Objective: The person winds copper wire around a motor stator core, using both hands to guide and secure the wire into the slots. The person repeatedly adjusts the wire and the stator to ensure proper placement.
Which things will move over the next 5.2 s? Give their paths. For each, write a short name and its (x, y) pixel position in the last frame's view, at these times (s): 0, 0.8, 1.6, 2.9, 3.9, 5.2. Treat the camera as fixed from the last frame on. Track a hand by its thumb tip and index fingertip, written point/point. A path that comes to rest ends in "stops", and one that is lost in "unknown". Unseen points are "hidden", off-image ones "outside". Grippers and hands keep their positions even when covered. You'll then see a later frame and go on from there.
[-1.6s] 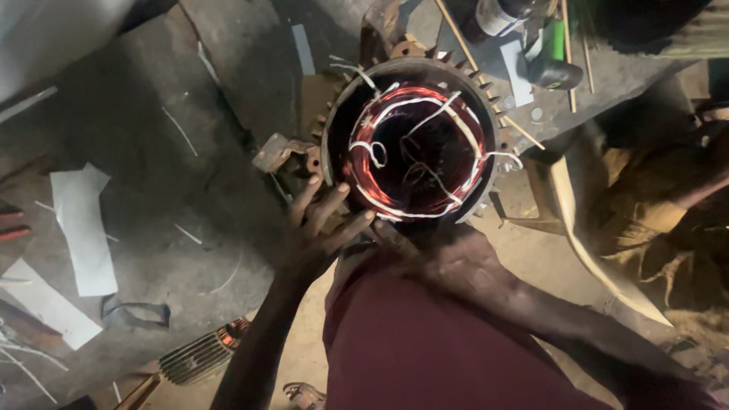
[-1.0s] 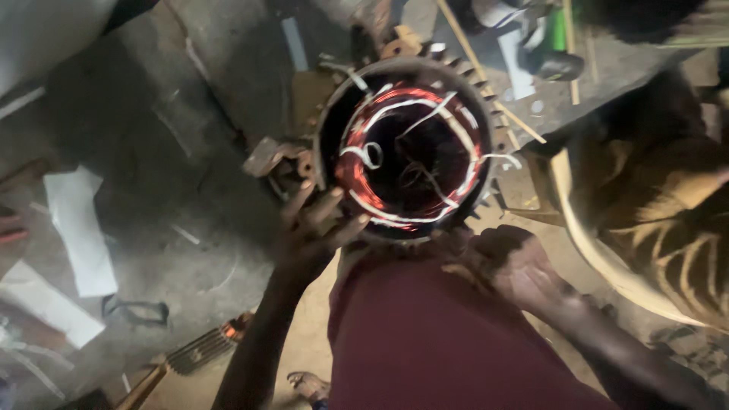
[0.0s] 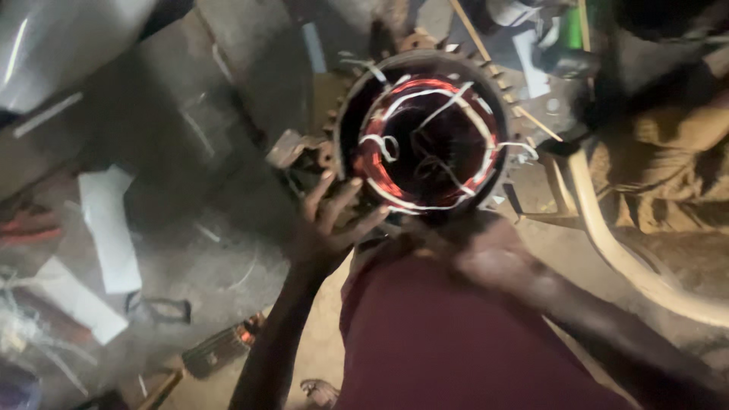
left hand: (369, 218)/(383, 208) (383, 234)/(378, 204) (356, 216)/(375, 205) (373, 191)/(379, 183) (358, 210)/(378, 198) (351, 219)/(371, 201)
right hand: (451, 252)/(450, 249) (397, 263)/(398, 211) (405, 257)/(399, 210) (456, 234)/(485, 180) (408, 245)/(395, 208) (481, 89)/(475, 95)

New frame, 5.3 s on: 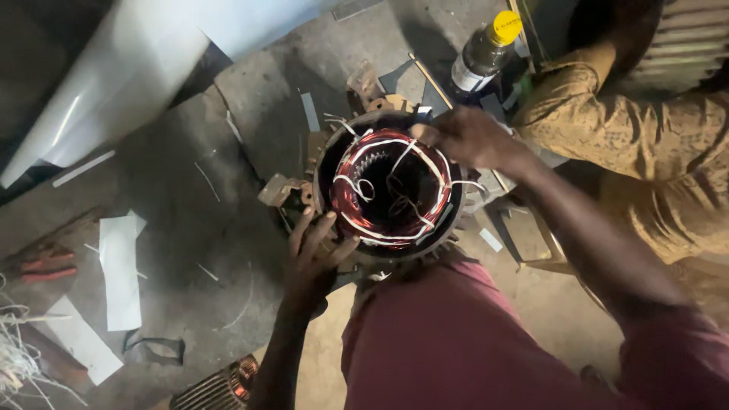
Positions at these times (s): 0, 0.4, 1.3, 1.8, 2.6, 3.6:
left hand: (351, 255)/(353, 239) (358, 252)/(365, 234) (359, 248)/(367, 233) (354, 241)/(365, 227) (348, 245)/(359, 232) (351, 259)/(355, 241)
right hand: (423, 133)/(431, 143) (405, 151)/(431, 130) (431, 273)/(430, 262) (427, 265)/(394, 240) (421, 269)/(382, 246) (439, 284)/(435, 236)

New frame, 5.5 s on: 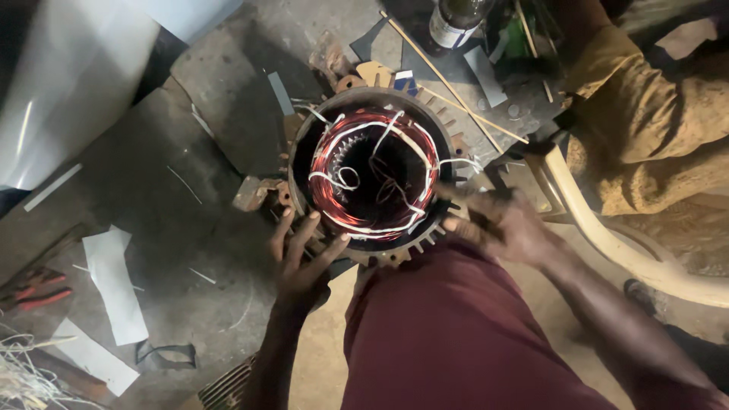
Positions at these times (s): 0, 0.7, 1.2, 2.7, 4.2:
left hand: (342, 254)/(346, 238) (341, 252)/(343, 236) (355, 252)/(350, 233) (352, 245)/(353, 237) (322, 247)/(345, 232)
right hand: (457, 225)/(448, 182) (428, 126)/(412, 115) (387, 141)/(422, 109) (395, 280)/(366, 246) (379, 282)/(375, 233)

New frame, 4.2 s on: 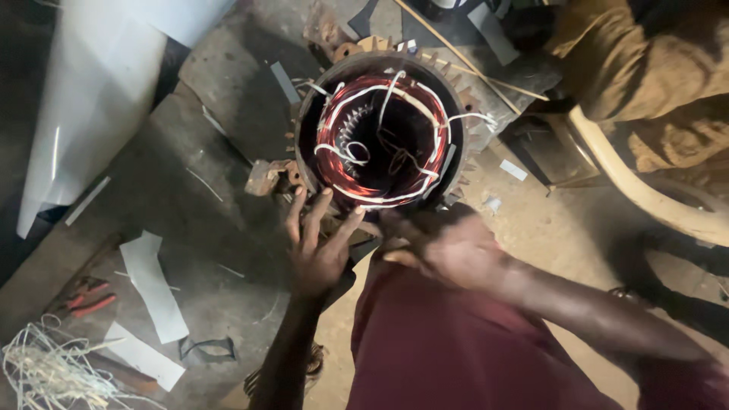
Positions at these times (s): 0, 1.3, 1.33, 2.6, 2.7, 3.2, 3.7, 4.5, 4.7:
left hand: (340, 229)/(361, 210) (356, 236)/(358, 221) (359, 236)/(358, 220) (377, 234)/(369, 200) (379, 231)/(369, 202) (350, 225)/(368, 201) (344, 221)/(366, 202) (349, 227)/(362, 207) (359, 220)/(363, 203)
right hand: (402, 259)/(392, 210) (454, 199)/(448, 130) (454, 186)/(447, 127) (388, 114)/(412, 49) (411, 154)/(421, 112) (408, 232)/(383, 203) (474, 202)/(469, 153) (403, 245)/(384, 205) (393, 252)/(373, 210)

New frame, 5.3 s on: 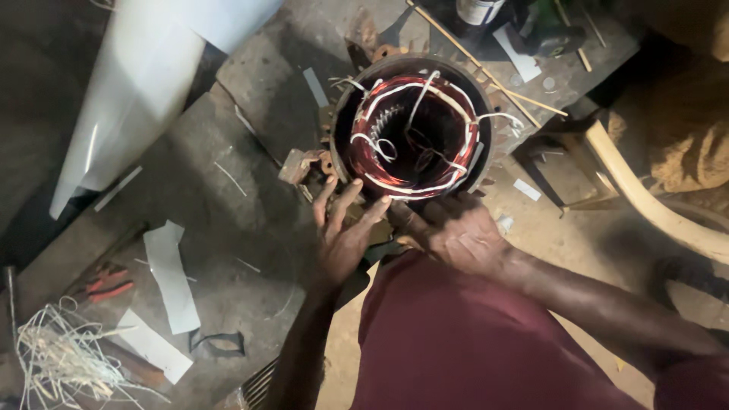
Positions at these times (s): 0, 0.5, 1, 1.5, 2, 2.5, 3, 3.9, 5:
motor stator with copper windings: (411, 134) (411, 134) (411, 134) (411, 134) (411, 134) (411, 134) (411, 134) (410, 137) (400, 155)
left hand: (374, 217)/(387, 198) (371, 218)/(383, 200) (367, 222)/(384, 203) (363, 226)/(383, 204) (366, 222)/(378, 211) (388, 234)/(382, 213) (385, 224)/(384, 207) (390, 233)/(387, 207) (367, 26)/(354, 12)
right hand: (404, 238)/(392, 200) (403, 242)/(394, 200) (401, 244)/(393, 206) (470, 224)/(470, 167) (482, 176)/(484, 121) (442, 81)/(452, 102) (416, 103)/(431, 94) (479, 135)/(485, 121) (460, 232)/(501, 169)

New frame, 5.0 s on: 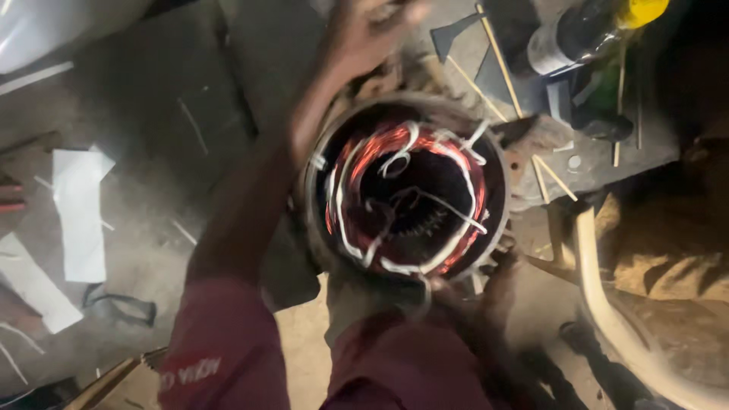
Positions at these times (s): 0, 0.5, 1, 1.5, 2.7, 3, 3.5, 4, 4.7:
motor stator with copper windings: (407, 191) (395, 179) (393, 182) (393, 182) (393, 182) (393, 182) (393, 182) (384, 177) (383, 189)
left hand: (425, 20)/outside (404, 262)/(389, 256) (404, 261)/(397, 247) (400, 273)/(396, 259) (398, 268)/(391, 256) (399, 270)/(394, 257) (399, 268)/(397, 257) (391, 271)/(388, 263) (371, 291)/(375, 272)
right hand: (432, 283)/(498, 237) (454, 283)/(474, 230) (472, 269)/(489, 237) (451, 267)/(453, 198) (439, 130)/(443, 106) (393, 127)/(407, 80) (465, 178)/(474, 160) (454, 243)/(458, 217) (442, 164)/(455, 119)

